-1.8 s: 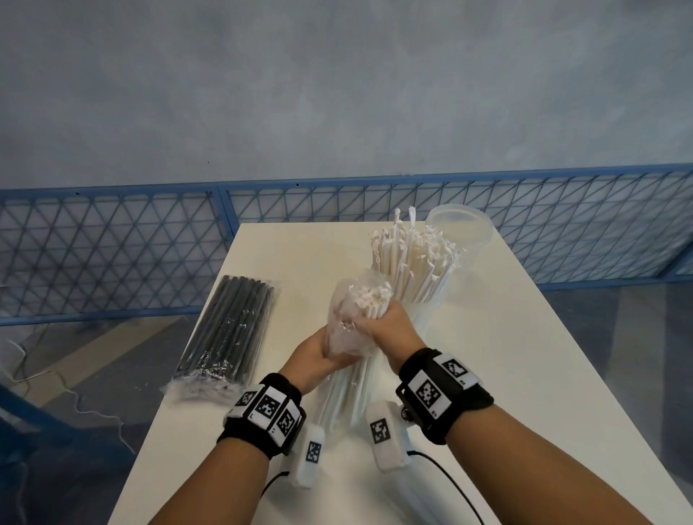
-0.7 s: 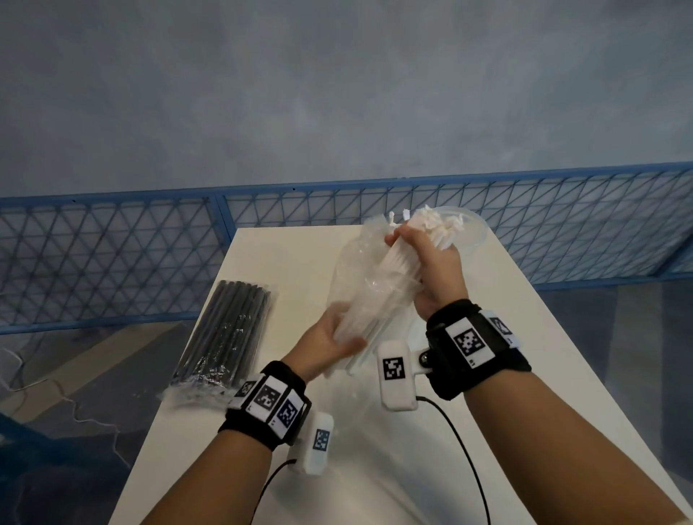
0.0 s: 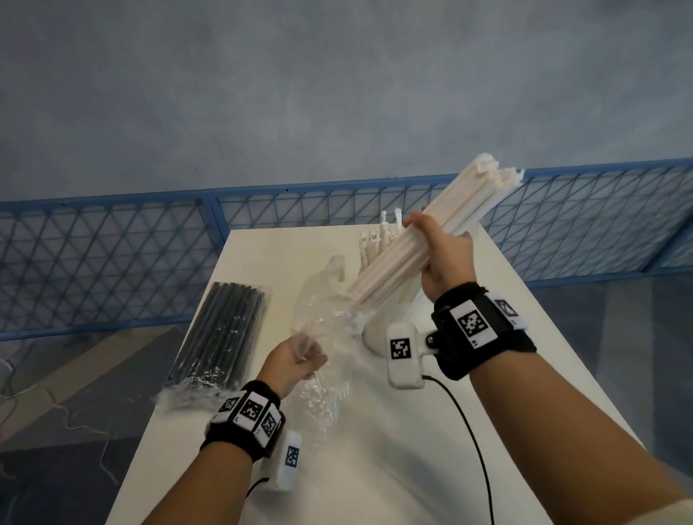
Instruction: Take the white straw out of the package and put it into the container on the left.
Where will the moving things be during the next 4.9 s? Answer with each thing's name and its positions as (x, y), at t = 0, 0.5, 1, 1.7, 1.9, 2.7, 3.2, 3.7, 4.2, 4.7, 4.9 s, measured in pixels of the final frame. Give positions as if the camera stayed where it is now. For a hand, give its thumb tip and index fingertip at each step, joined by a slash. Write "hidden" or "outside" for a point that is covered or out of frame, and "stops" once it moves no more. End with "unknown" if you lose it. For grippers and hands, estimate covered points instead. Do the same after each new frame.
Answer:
bundle of white wrapped straws: (431, 233) (406, 230) (397, 240) (389, 256) stops
clear plastic bag: (323, 341) (317, 321) (328, 317) (311, 319) (324, 330) (465, 386) (464, 402) (445, 401) (461, 407) (466, 407) (438, 408)
left hand: (326, 360)/(318, 356) (327, 336)/(320, 333) (339, 334)/(332, 328) (313, 322)/(324, 330) (318, 329)/(341, 334) (408, 360)/(404, 375) (408, 375)/(415, 390) (377, 385)/(382, 370) (461, 446)/(440, 390) (454, 440)/(425, 376) (442, 344)/(415, 310)
right hand: (408, 215)/(419, 212) (380, 232)/(396, 219) (373, 236)/(396, 222) (419, 306)/(430, 297) (401, 353)/(393, 366) (522, 385)/(511, 356) (470, 392)/(475, 350) (475, 430)/(476, 381) (476, 439)/(479, 382) (504, 449)/(505, 380) (474, 387)/(480, 342)

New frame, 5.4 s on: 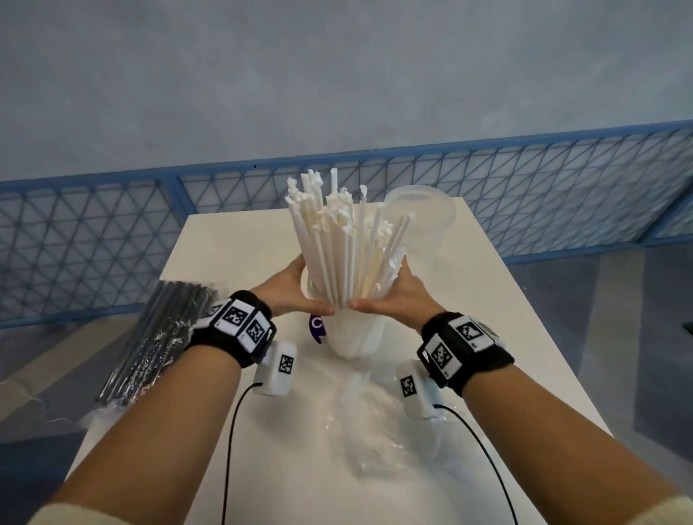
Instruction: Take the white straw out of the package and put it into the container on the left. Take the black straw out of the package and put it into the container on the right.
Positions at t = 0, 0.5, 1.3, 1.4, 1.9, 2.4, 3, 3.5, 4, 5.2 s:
bundle of white wrapped straws: (341, 251) (358, 235) (354, 274) stops
translucent plastic container: (419, 225) (419, 225) (419, 225) (419, 225) (419, 225) hidden hidden hidden (466, 287) (466, 287)
plastic package of black straws: (157, 344) (157, 344) (157, 344) (157, 344) (157, 344) (157, 344) (157, 344) (157, 344) (157, 344) (254, 322)
left hand: (341, 313)/(320, 253) (372, 280)/(351, 238) (361, 302)/(335, 231) (364, 289)/(339, 234) (327, 289)/(275, 231) unknown
right hand: (341, 306)/(382, 237) (342, 270)/(370, 237) (349, 291)/(374, 226) (351, 274)/(370, 231) (400, 223)/(409, 206) unknown

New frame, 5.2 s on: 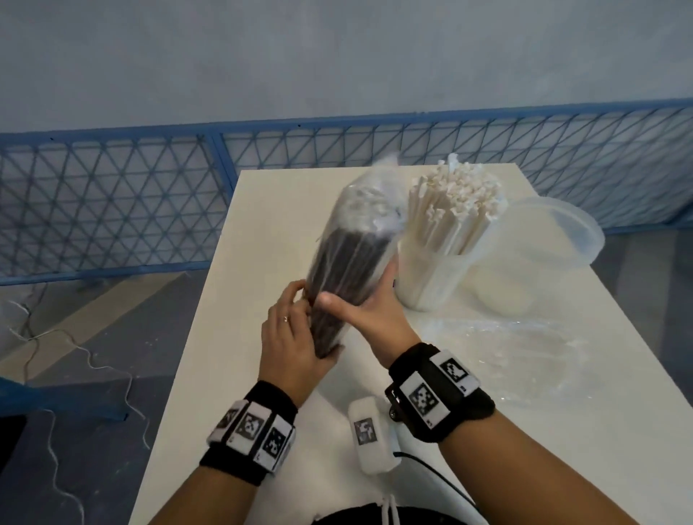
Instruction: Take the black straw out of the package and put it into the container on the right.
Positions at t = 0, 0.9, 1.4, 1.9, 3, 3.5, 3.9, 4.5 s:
plastic package of black straws: (353, 262) (485, 285) (477, 276) (474, 280) (491, 306) (502, 271) (516, 292) (478, 297)
left hand: (344, 343)/(311, 299) (517, 297)/(471, 242) (498, 289)/(452, 248) (496, 297)/(446, 260) (498, 320)/(467, 280) (520, 293)/(475, 248) (532, 321)/(499, 270) (489, 325)/(457, 274)
right hand: (317, 299)/(369, 238) (592, 233)/(586, 217) (562, 217)/(558, 223) (566, 196)/(567, 199) (563, 119)/(589, 108) (556, 167)/(535, 171) (542, 207)/(523, 213) (504, 255)/(484, 237)

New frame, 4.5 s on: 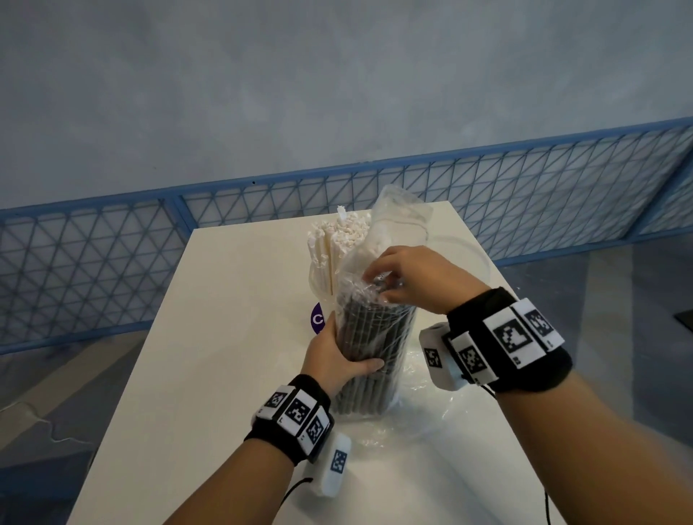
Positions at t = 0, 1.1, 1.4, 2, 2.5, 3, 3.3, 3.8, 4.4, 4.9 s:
small bunch of black straws: hidden (407, 257) (401, 260) (397, 235) (461, 205) (520, 232) (523, 213) (477, 280) stops
left hand: (385, 362)/(357, 315) (376, 368)/(354, 325) (390, 345)/(365, 296) (376, 339)/(348, 294) (379, 337)/(352, 294) (370, 339)/(343, 298) (371, 338)/(343, 298) (376, 341)/(347, 298) (379, 341)/(348, 299) (383, 344)/(356, 306)
right hand: (379, 296)/(363, 282) (402, 247)/(440, 209) (373, 267)/(399, 247) (373, 216)/(384, 211) (431, 184)/(434, 189) (511, 201)/(511, 210) (499, 186)/(514, 182) (447, 211)/(461, 203) (392, 312)/(373, 281) (408, 278)/(428, 288)

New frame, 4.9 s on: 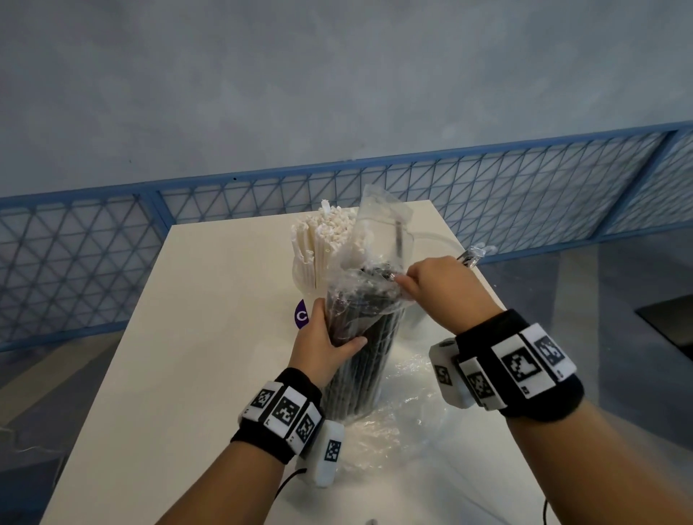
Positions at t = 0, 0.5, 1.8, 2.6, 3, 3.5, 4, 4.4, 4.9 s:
plastic package of black straws: (361, 336) (356, 338) (355, 347) (356, 341) (352, 344) (351, 343) (349, 340) stops
bunch of black straws: hidden hidden (367, 301) (383, 267) (384, 265) (391, 245) (411, 220) (456, 213) (511, 217)
left hand: (367, 337)/(341, 301) (362, 339)/(336, 303) (363, 350)/(335, 300) (360, 345)/(334, 301) (364, 347)/(335, 298) (358, 339)/(327, 298) (356, 339)/(328, 299) (352, 340)/(322, 299) (349, 342)/(322, 302)
right hand: (392, 272)/(411, 282) (366, 306)/(383, 269) (345, 315)/(351, 277) (367, 237)/(384, 201) (347, 268)/(395, 238) (365, 232)/(374, 223) (379, 203)/(388, 199) (459, 170)/(461, 172) (519, 192)/(526, 190)

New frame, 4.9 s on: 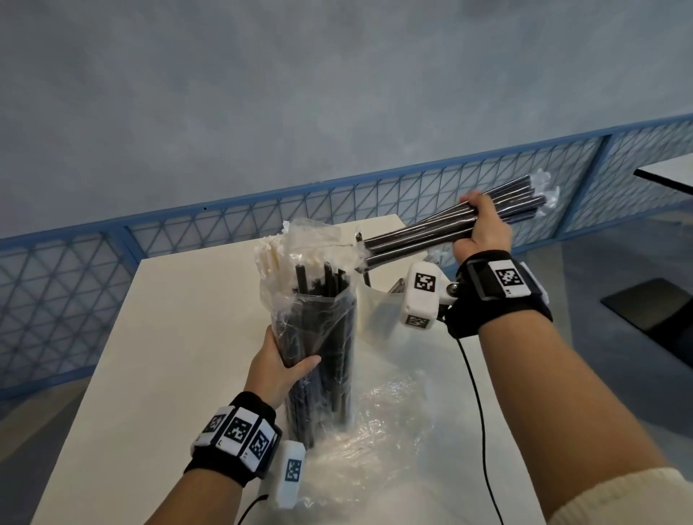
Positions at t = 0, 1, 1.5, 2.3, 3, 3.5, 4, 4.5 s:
bunch of black straws: (453, 224) (429, 220) (410, 257) (388, 267) (403, 264) stops
thick bunch of black straws: hidden hidden hidden hidden hidden (320, 314) (327, 309) (316, 301)
right hand: (458, 201)/(463, 199) (431, 175)/(445, 173) (408, 226)/(439, 194) (376, 244)/(391, 219) (323, 329)/(319, 284) (305, 332)/(312, 302) (304, 296)/(322, 290) (285, 322)/(302, 295)

